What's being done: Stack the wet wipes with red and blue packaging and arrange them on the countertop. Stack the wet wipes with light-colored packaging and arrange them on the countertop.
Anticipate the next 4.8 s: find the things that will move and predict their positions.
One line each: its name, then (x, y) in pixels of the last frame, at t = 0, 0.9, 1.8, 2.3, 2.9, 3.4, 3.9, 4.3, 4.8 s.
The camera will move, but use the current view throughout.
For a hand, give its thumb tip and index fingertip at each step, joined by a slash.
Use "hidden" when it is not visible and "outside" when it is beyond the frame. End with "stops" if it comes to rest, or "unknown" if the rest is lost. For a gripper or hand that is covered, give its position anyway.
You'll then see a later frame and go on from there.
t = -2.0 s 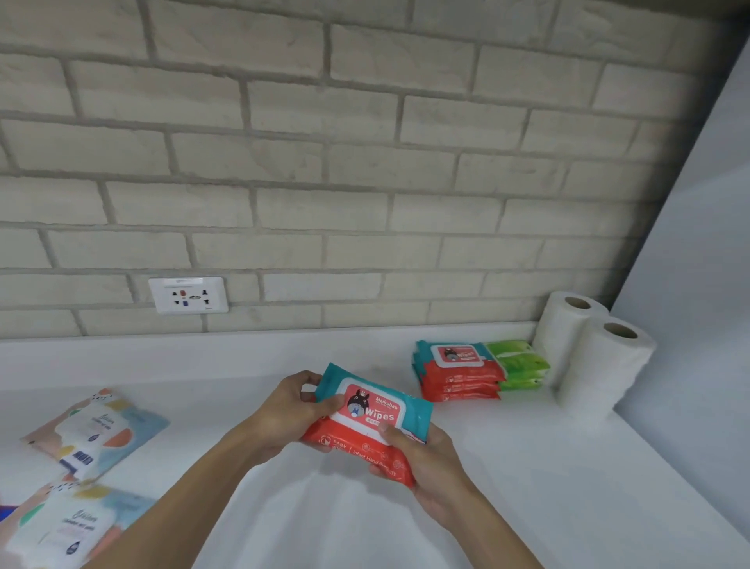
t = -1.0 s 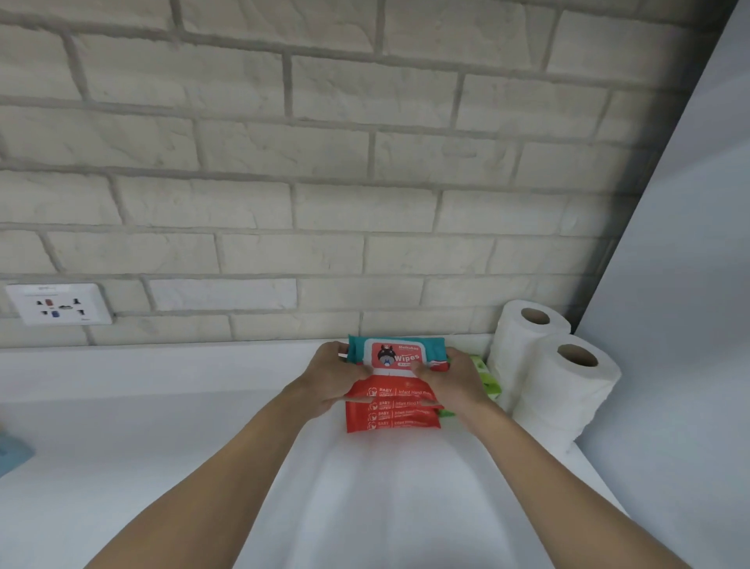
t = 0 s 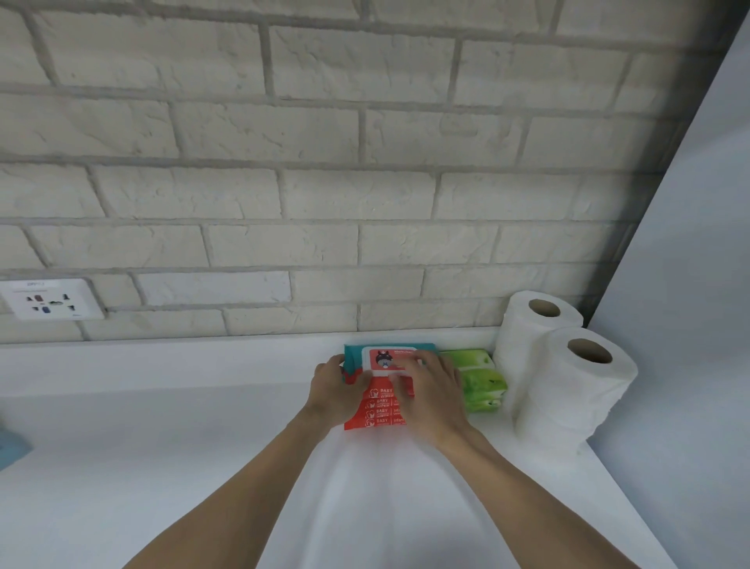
pastel wet wipes pack: outside outside outside outside outside outside outside (82, 480) (225, 423)
left hand: (368, 365)/(351, 356) (171, 462)/(172, 431) outside outside outside outside outside (29, 460)/(31, 441) (182, 425)/(181, 403)
right hand: (395, 371)/(395, 357) (236, 445)/(228, 428) outside outside outside outside outside (65, 511)/(105, 484) (241, 433)/(243, 427)

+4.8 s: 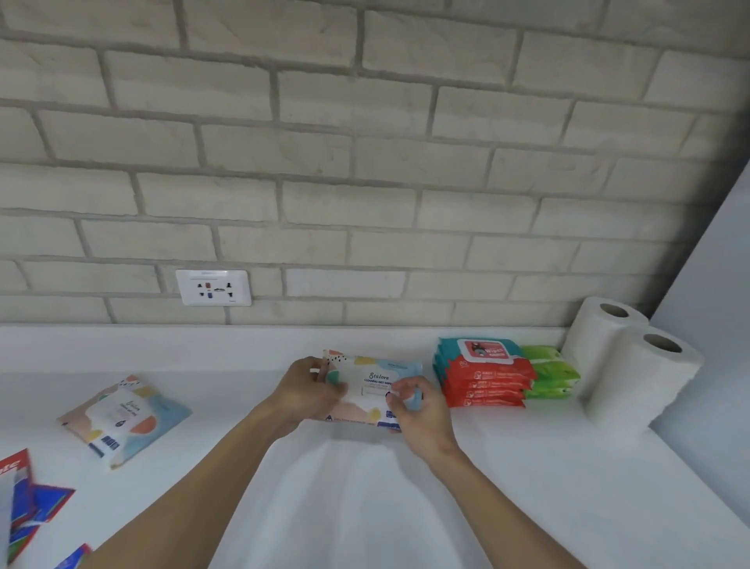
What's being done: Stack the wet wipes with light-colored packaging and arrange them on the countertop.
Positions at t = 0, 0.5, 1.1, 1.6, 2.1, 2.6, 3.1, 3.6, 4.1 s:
pastel wet wipes pack: (373, 389) (396, 382) (395, 382) (399, 381) (395, 382) (402, 389) stops
left hand: (349, 387)/(341, 371) (374, 385)/(358, 365) (379, 393)/(361, 366) (388, 396)/(369, 368) (374, 395)/(361, 366) (263, 406)/(268, 387) (129, 412)/(133, 394) (126, 403)/(102, 387) (122, 403)/(111, 403)
right hand: (395, 396)/(395, 391) (426, 392)/(415, 380) (387, 399)/(389, 384) (401, 394)/(398, 378) (398, 399)/(396, 375) (287, 409)/(280, 393) (151, 436)/(148, 418) (128, 441)/(137, 415) (139, 452)/(146, 416)

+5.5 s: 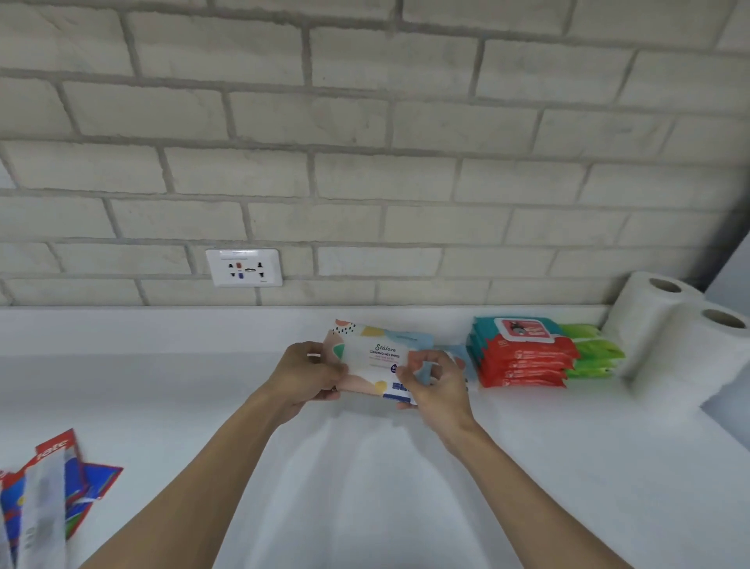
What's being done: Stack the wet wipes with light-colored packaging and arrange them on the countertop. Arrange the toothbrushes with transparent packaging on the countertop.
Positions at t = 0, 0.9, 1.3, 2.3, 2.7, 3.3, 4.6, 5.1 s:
pastel wet wipes pack: (377, 363) (422, 359) (423, 359) (432, 357) (440, 358) stops
toothbrush in clear wrapper: (42, 516) (42, 516) (42, 516) (42, 516) (42, 516) (42, 516) (111, 472) (216, 440)
left hand: (347, 371)/(340, 358) (399, 345)/(397, 358) (407, 353)/(398, 359) (363, 397)/(357, 381) (250, 459)/(249, 440) (61, 527)/(56, 507) (90, 502)/(96, 490) (201, 471)/(206, 476)
right hand: (397, 372)/(411, 359) (443, 369)/(441, 349) (436, 408)/(439, 374) (392, 401)/(392, 369) (291, 473)/(282, 451) (111, 526)/(104, 509) (122, 457)/(129, 461) (242, 407)/(244, 410)

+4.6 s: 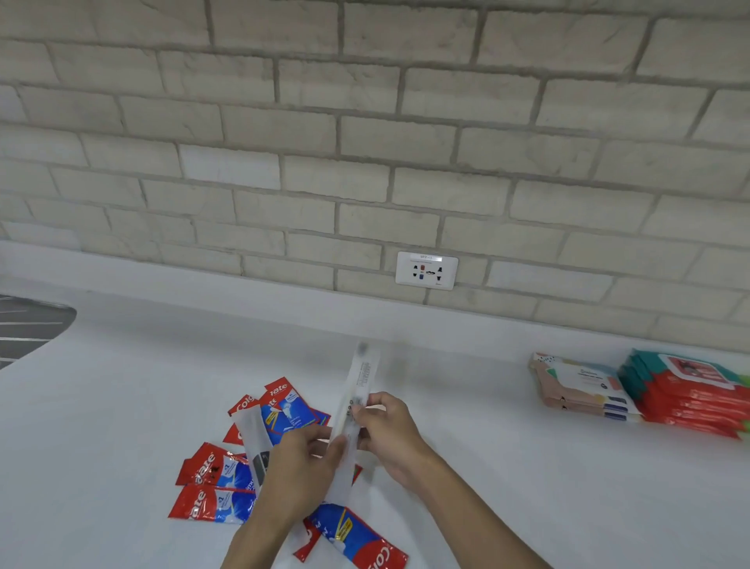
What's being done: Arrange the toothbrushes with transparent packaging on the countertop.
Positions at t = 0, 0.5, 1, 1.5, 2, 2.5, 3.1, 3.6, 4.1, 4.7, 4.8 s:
toothbrush in clear wrapper: (352, 413) (435, 406) (519, 403) (538, 393) (540, 400) (543, 397) (544, 405) (544, 413) stops
toothbrush in clear wrapper with black label: (258, 452) (258, 452) (258, 452) (258, 452) (258, 452) (258, 452) (258, 452) (258, 452) (269, 472) (278, 452) (288, 439)
left hand: (344, 431)/(335, 424) (427, 427)/(431, 432) (510, 424)/(508, 425) (536, 410)/(520, 399) (534, 414)/(518, 406) (539, 414)/(523, 405) (476, 410)/(473, 396) (313, 449)/(308, 431) (280, 488)/(265, 473) (278, 468)/(269, 461) (287, 459)/(284, 458)
right hand: (353, 404)/(352, 409) (443, 385)/(439, 388) (518, 379)/(523, 382) (531, 368)/(534, 376) (535, 376)/(535, 368) (533, 382)/(526, 380) (489, 381)/(479, 379) (343, 430)/(331, 433) (271, 460)/(281, 444) (284, 444)/(280, 442) (296, 435)/(290, 434)

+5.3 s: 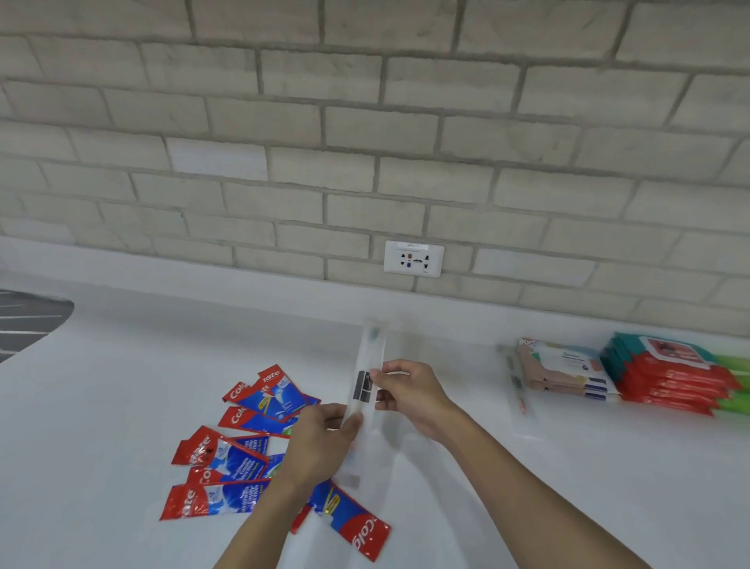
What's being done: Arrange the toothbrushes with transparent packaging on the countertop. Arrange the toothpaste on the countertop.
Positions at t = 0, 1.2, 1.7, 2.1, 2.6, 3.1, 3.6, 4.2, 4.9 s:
toothbrush in clear wrapper with black label: (364, 391) (497, 386) (500, 386) (499, 385) (500, 377) stops
red and blue toothpaste sachet: (349, 519) (349, 519) (349, 519) (349, 519) (349, 519) (349, 519) (354, 513) (380, 497) (413, 419)
left hand: (359, 409)/(367, 420) (498, 396)/(487, 384) (502, 396)/(489, 386) (500, 393)/(494, 382) (481, 393)/(476, 384) (367, 427)/(378, 419) (351, 516)/(359, 479) (391, 480)/(389, 469) (390, 412)/(383, 411)
right hand: (373, 372)/(378, 373) (504, 373)/(495, 364) (514, 371)/(502, 367) (507, 378)/(500, 383) (500, 379)/(493, 380) (401, 441)/(394, 439) (358, 549)/(366, 500) (397, 457)/(396, 456) (436, 431)/(431, 434)

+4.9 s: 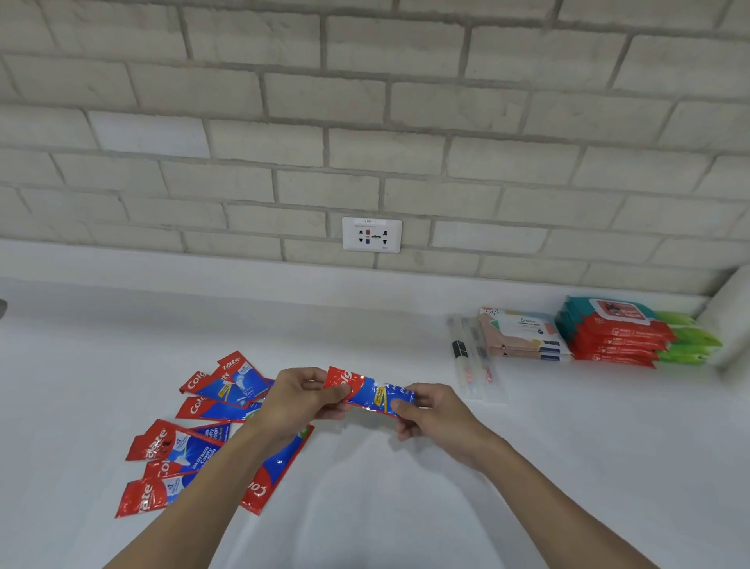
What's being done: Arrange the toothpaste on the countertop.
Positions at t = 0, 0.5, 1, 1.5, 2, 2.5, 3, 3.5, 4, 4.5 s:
red and blue toothpaste sachet: (370, 393) (396, 348) (411, 317) stops
red and blue toothpaste sachet with green corner: (277, 468) (277, 468) (277, 468) (277, 468) (277, 468) (277, 468) (277, 468) (277, 468) (295, 453) (306, 443)
left hand: (348, 388)/(342, 388) (371, 345)/(369, 347) (389, 320)/(378, 310) (394, 318)/(401, 314) (394, 317)/(399, 307) (370, 322)/(370, 309) (311, 365)/(314, 356) (291, 436)/(284, 409) (281, 461)/(273, 427) (288, 445)/(286, 433)
right hand: (394, 403)/(390, 406) (421, 352)/(430, 340) (430, 323)/(430, 316) (425, 319)/(425, 314) (427, 317)/(428, 312) (401, 320)/(398, 314) (336, 375)/(330, 367) (297, 430)/(291, 407) (296, 441)/(291, 418) (307, 442)/(308, 425)

